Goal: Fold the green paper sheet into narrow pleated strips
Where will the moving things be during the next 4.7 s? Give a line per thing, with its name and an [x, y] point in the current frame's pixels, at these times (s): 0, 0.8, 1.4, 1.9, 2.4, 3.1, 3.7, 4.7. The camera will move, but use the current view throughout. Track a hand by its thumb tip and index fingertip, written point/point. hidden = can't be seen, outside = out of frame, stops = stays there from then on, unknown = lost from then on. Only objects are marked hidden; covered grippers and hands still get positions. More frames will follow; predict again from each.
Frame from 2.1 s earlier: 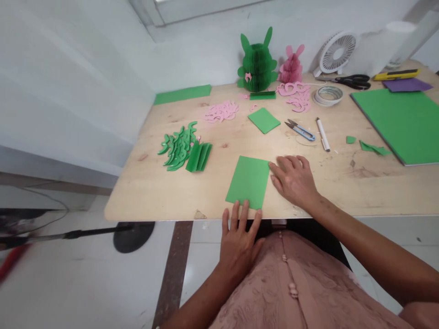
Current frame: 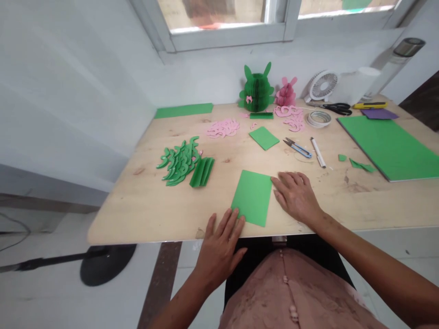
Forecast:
green paper sheet with fold creases: [252, 197] [252, 197] [252, 197] [252, 197] [252, 197] [252, 197] [254, 220] [280, 210]
right hand: [277, 192]/[272, 180] [276, 191]/[272, 180] [276, 191]/[272, 179] [273, 199]/[268, 185] [247, 236]/[243, 220] [279, 242]/[270, 229] [276, 245]/[264, 242] [277, 180]/[274, 191]

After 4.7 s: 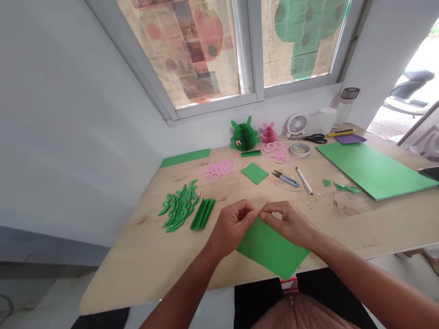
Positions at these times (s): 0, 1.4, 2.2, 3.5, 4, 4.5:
green paper sheet with fold creases: [270, 245] [267, 231] [263, 220] [258, 235] [258, 237] [248, 218]
left hand: [260, 213]/[256, 221] [249, 211]/[249, 207] [238, 218]/[242, 204] [237, 242]/[246, 218] [240, 232]/[247, 219] [237, 206]/[240, 204]
right hand: [260, 215]/[260, 226] [288, 225]/[299, 242] [291, 219]/[285, 208] [281, 240]/[268, 231] [265, 216]/[260, 211] [272, 222]/[266, 210]

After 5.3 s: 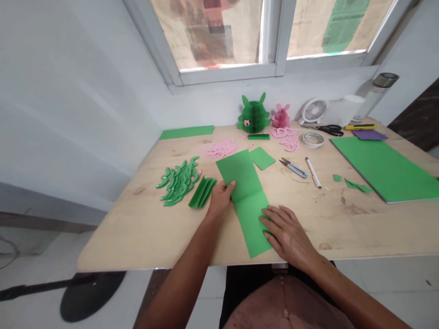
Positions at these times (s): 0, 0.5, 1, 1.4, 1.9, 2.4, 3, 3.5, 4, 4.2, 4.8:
right hand: [267, 233]/[259, 220] [266, 234]/[258, 221] [268, 232]/[259, 219] [269, 231]/[260, 219] [269, 231]/[260, 219] [269, 231]/[260, 218] [272, 223]/[265, 207] [246, 197]/[257, 172] [246, 195]/[257, 172] [252, 191]/[262, 171] [256, 193]/[265, 173]

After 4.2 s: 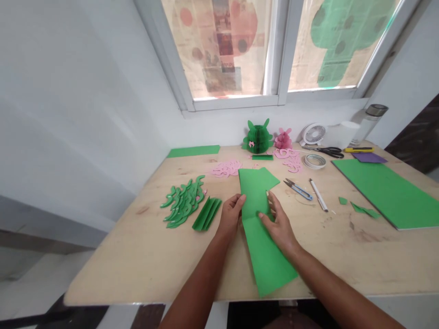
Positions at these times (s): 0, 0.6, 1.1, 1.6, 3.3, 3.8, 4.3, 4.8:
green paper sheet with fold creases: [257, 220] [260, 222] [260, 227] [258, 231] [259, 230] [271, 234] [270, 245] [268, 250]
left hand: [246, 198]/[247, 203] [250, 199]/[246, 207] [254, 202]/[248, 212] unknown
right hand: [259, 213]/[268, 192] [263, 216]/[270, 194] [260, 214]/[269, 193] [257, 213]/[263, 193] [270, 202]/[268, 186] [298, 208]/[299, 188] [304, 236]/[288, 234] [310, 265]/[292, 248]

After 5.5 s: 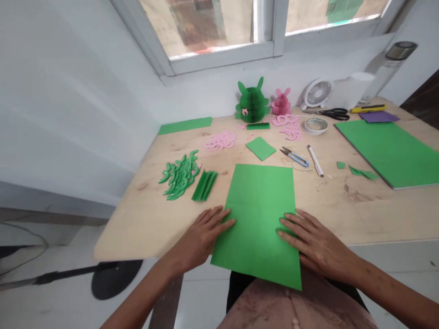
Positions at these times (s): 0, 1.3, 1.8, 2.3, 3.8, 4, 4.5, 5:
green paper sheet with fold creases: [260, 218] [262, 217] [262, 207] [263, 205] stops
left hand: [212, 235]/[234, 224] [219, 246]/[238, 240] [229, 236]/[232, 235] [229, 226]/[227, 222] [265, 253]/[268, 230] [266, 254]/[269, 231] [268, 256]/[269, 230] unknown
right hand: [296, 252]/[278, 237] [300, 254]/[281, 246] [297, 248]/[288, 242] [295, 233]/[291, 235] [295, 233]/[289, 226] [297, 237]/[290, 229] stops

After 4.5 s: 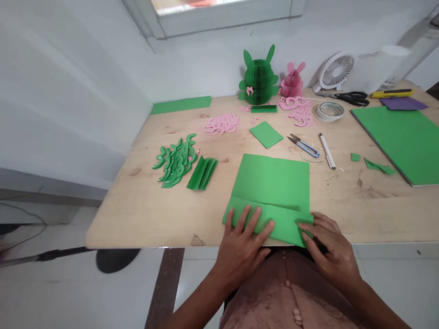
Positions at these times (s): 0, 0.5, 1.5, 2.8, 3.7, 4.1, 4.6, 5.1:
right hand: [306, 236]/[298, 229] [306, 236]/[297, 229] [302, 236]/[294, 222] [285, 238]/[275, 223] [280, 240]/[272, 221] [280, 240]/[270, 219] [279, 238]/[271, 218] [278, 234]/[266, 215]

